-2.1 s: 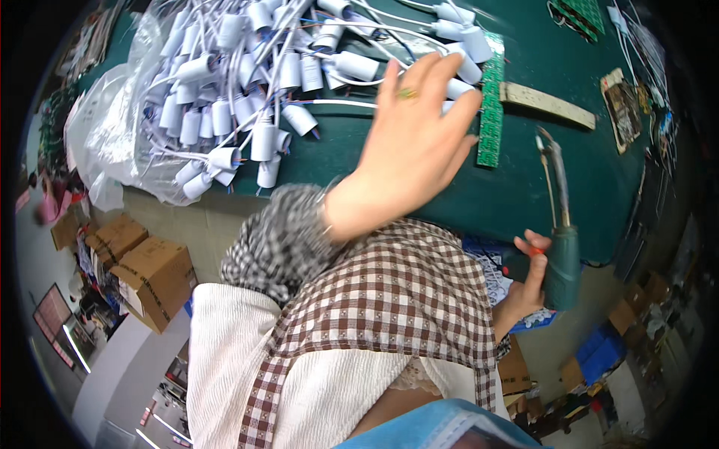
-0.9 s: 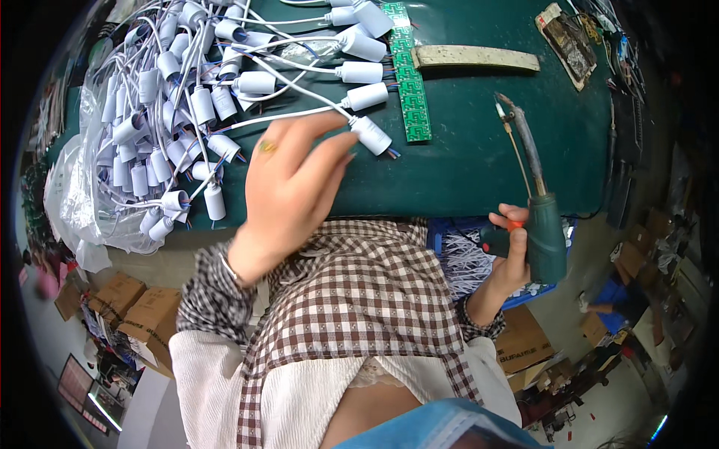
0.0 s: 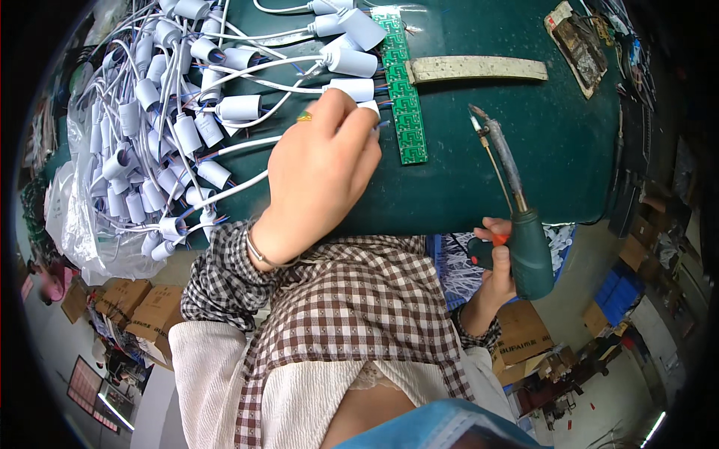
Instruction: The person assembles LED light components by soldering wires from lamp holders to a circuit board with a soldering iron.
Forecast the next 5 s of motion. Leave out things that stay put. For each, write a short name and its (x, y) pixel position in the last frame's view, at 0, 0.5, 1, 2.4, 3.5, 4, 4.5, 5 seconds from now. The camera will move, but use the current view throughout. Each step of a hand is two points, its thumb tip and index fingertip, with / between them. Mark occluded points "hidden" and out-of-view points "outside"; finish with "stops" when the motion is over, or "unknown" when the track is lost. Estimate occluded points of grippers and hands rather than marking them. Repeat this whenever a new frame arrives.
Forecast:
green-handled soldering gun: (525, 218) (504, 224) (480, 225) (478, 223) (473, 213) (459, 212) (478, 223) (464, 222)
left hand: (371, 137)/(369, 123) (379, 131)/(375, 123) (378, 131)/(376, 123) (377, 131)/(378, 124) (381, 128)/(379, 117) (354, 132)/(350, 122) (377, 133)/(370, 124) (382, 132)/(377, 122)
right hand: (498, 247)/(501, 218) (479, 253)/(482, 222) (436, 255)/(458, 231) (432, 256)/(460, 227) (447, 244)/(483, 214) (437, 246)/(460, 218) (441, 251)/(466, 221) (426, 253)/(453, 228)

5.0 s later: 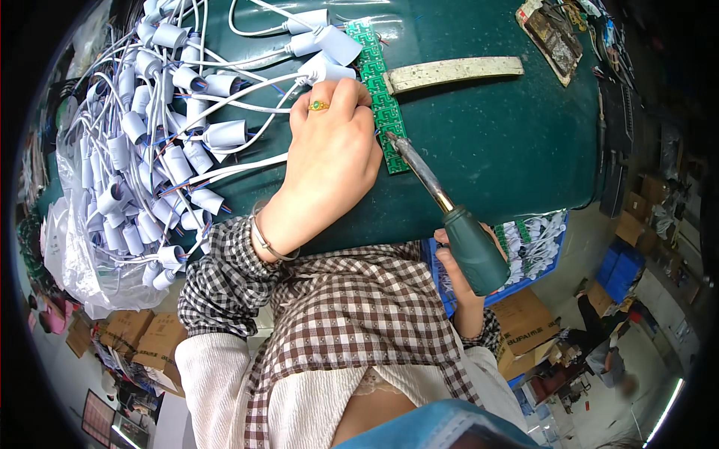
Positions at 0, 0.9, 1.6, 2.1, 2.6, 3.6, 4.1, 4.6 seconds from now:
green-handled soldering gun: (456, 217) (460, 223) (453, 211) (454, 209) (499, 218) (515, 225) (516, 214) (534, 222)
white wired lamp holder: hidden hidden hidden hidden hidden hidden (194, 229) (402, 202)
left hand: (367, 136)/(361, 126) (369, 139)/(363, 129) (350, 137)/(349, 128) (344, 137)/(343, 126) (370, 135)/(364, 126) (372, 158)/(376, 128) (207, 242)/(199, 237) (246, 213)/(256, 190)
right hand: (421, 251)/(445, 224) (423, 255)/(448, 227) (428, 241)/(461, 210) (431, 238)/(454, 212) (467, 247)/(475, 228) (490, 252)/(493, 227) (498, 247)/(506, 208) (511, 252)/(521, 213)

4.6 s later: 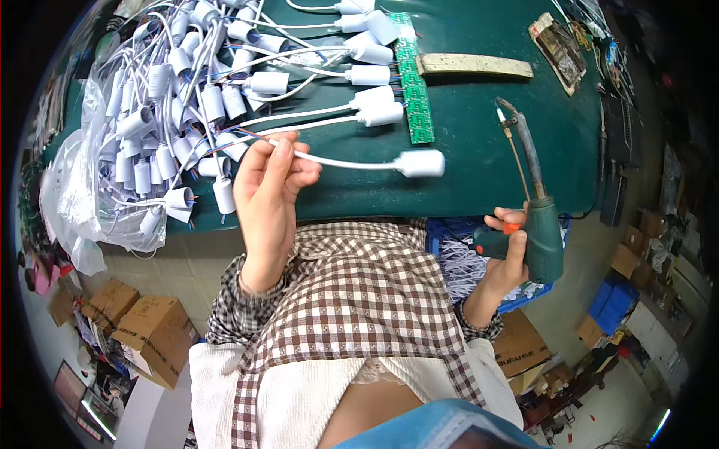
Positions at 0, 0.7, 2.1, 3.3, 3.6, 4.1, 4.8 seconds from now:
green-handled soldering gun: (540, 207) (537, 209) (526, 214) (508, 217) (479, 224) (470, 217) (476, 220)
white wired lamp holder: (382, 113) (384, 105) (398, 93) stops
white wired lamp holder: (421, 164) (396, 193) (387, 132) hidden hidden hidden hidden
left hand: (274, 148)/(287, 135) (335, 100)/(358, 84) (396, 132)/(394, 120) stops
right hand: (519, 232)/(528, 200) (518, 234)/(522, 204) (504, 240)/(511, 209) (487, 245)/(490, 215) (440, 253)/(462, 229) (436, 246)/(459, 225) (438, 252)/(461, 229)

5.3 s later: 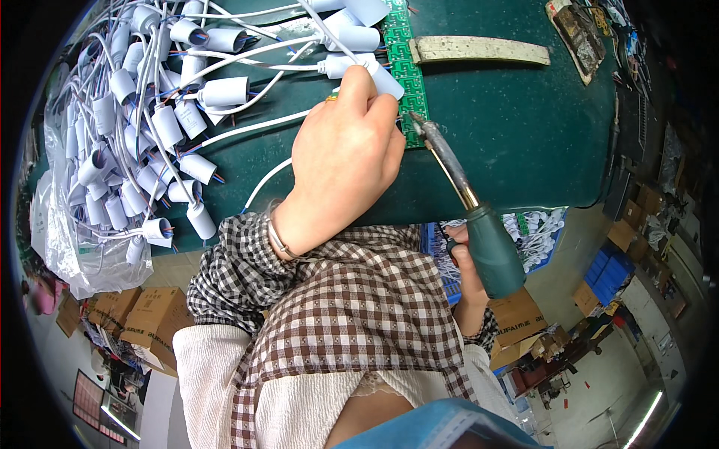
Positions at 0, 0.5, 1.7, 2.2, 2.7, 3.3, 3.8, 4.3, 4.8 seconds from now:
right hand: (435, 250)/(457, 219) (452, 247)/(465, 214) (443, 247)/(462, 214) (440, 247)/(455, 225) (440, 246)/(453, 223) (433, 248)/(456, 223) stops

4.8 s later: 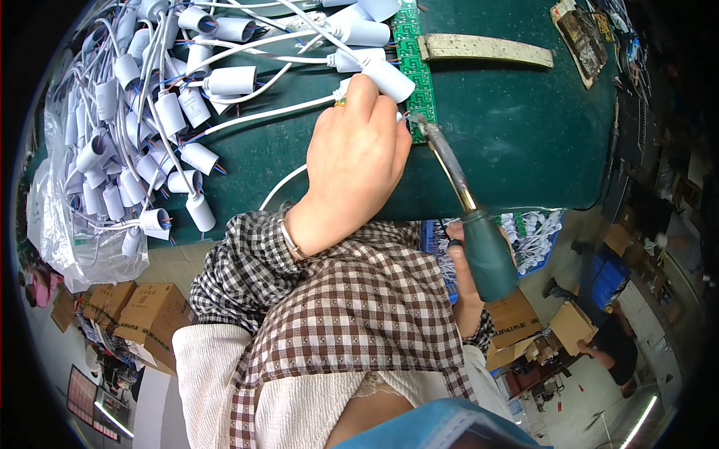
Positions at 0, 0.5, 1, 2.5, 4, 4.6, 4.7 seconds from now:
green-handled soldering gun: (475, 218) (481, 216) (486, 214) (524, 203) (516, 220) (510, 219) (510, 218)
white wired lamp holder: (399, 117) (398, 115) (396, 115) (371, 120) stops
white wired lamp holder: (201, 212) (201, 212) (201, 212) (250, 218) (374, 143) (362, 158) (363, 157)
left hand: (398, 125)/(390, 113) (398, 126)/(388, 116) (396, 125)/(386, 117) (247, 222)/(223, 185) (375, 155)/(375, 139) stops
right hand: (433, 247)/(460, 223) (436, 247)/(456, 225) (455, 239)/(460, 223) (495, 230)/(502, 204) (488, 247)/(493, 218) (482, 248)/(486, 218) (483, 249)/(486, 217)

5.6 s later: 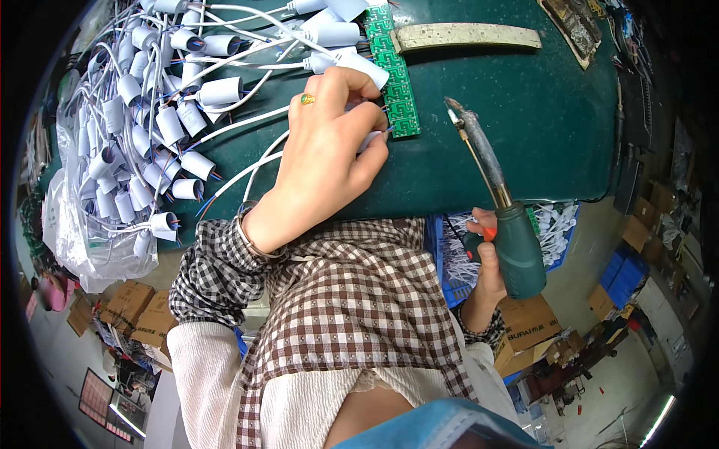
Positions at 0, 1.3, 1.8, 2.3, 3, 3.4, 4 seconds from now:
green-handled soldering gun: (509, 213) (467, 211) (480, 215) (478, 214) (485, 211) stops
right hand: (483, 244)/(488, 210) (431, 245)/(454, 221) (439, 247)/(465, 221) (436, 246)/(464, 219) (441, 244)/(466, 218) (444, 243)/(471, 214) (445, 242)/(460, 223)

